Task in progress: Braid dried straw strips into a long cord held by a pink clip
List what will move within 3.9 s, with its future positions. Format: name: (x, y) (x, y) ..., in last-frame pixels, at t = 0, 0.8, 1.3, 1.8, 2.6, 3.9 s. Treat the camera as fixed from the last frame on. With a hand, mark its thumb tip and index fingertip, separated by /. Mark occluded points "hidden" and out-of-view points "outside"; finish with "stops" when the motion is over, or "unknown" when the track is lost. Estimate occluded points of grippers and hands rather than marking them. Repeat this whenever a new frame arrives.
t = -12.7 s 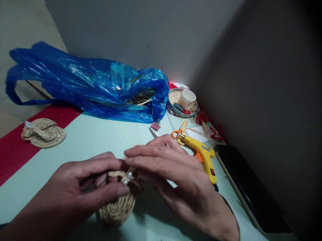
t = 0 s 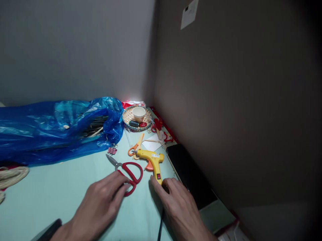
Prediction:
red-handled scissors: (125, 171) (122, 170) (149, 168) (155, 171) (137, 175) (139, 158)
yellow hot glue gun: (154, 160) (148, 150) stops
left hand: (126, 184)/(129, 187) outside/(113, 207) (110, 196)/(117, 171) outside/(142, 240) (120, 191)/(126, 168) (92, 234)/(106, 208)
right hand: (168, 195)/(151, 178) (126, 178)/(123, 174) (146, 181)/(151, 172) (155, 183)/(156, 175) (135, 180)/(142, 179) (125, 178)/(116, 166)

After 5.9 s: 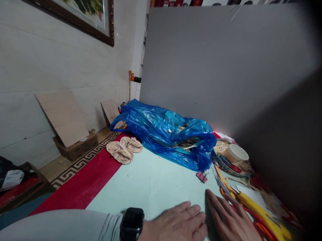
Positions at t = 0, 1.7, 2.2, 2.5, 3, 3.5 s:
left hand: (205, 240)/(206, 228) outside/(222, 238) outside/(215, 240) outside (229, 226)/outside (227, 225)/(222, 233)

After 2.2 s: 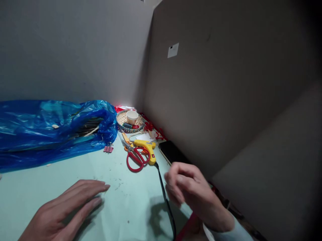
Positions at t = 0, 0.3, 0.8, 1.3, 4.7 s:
blue plastic bag: (53, 132) (53, 132) (53, 132) (53, 132) (42, 133)
left hand: (97, 200)/(105, 190) (97, 181)/(95, 180) (77, 181)/(82, 181) (89, 178)/(86, 188) (63, 124)/(64, 117)
right hand: (173, 176)/(174, 190) (97, 177)/(99, 186) (75, 177)/(88, 192) (90, 177)/(98, 193) (88, 128)/(89, 124)

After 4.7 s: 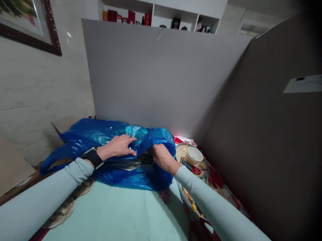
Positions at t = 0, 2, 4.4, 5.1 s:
blue plastic bag: (121, 153) (119, 152) (115, 146) (114, 147)
bundle of dried straw strips: (137, 161) (136, 155) (130, 154) (136, 156)
left hand: (133, 148)/(135, 141) (130, 128)/(128, 131) (130, 170)/(129, 169) (133, 164)/(134, 156)
right hand: (149, 157)/(150, 151) (137, 168)/(138, 161) (139, 155)/(140, 149) (145, 158)/(146, 152)

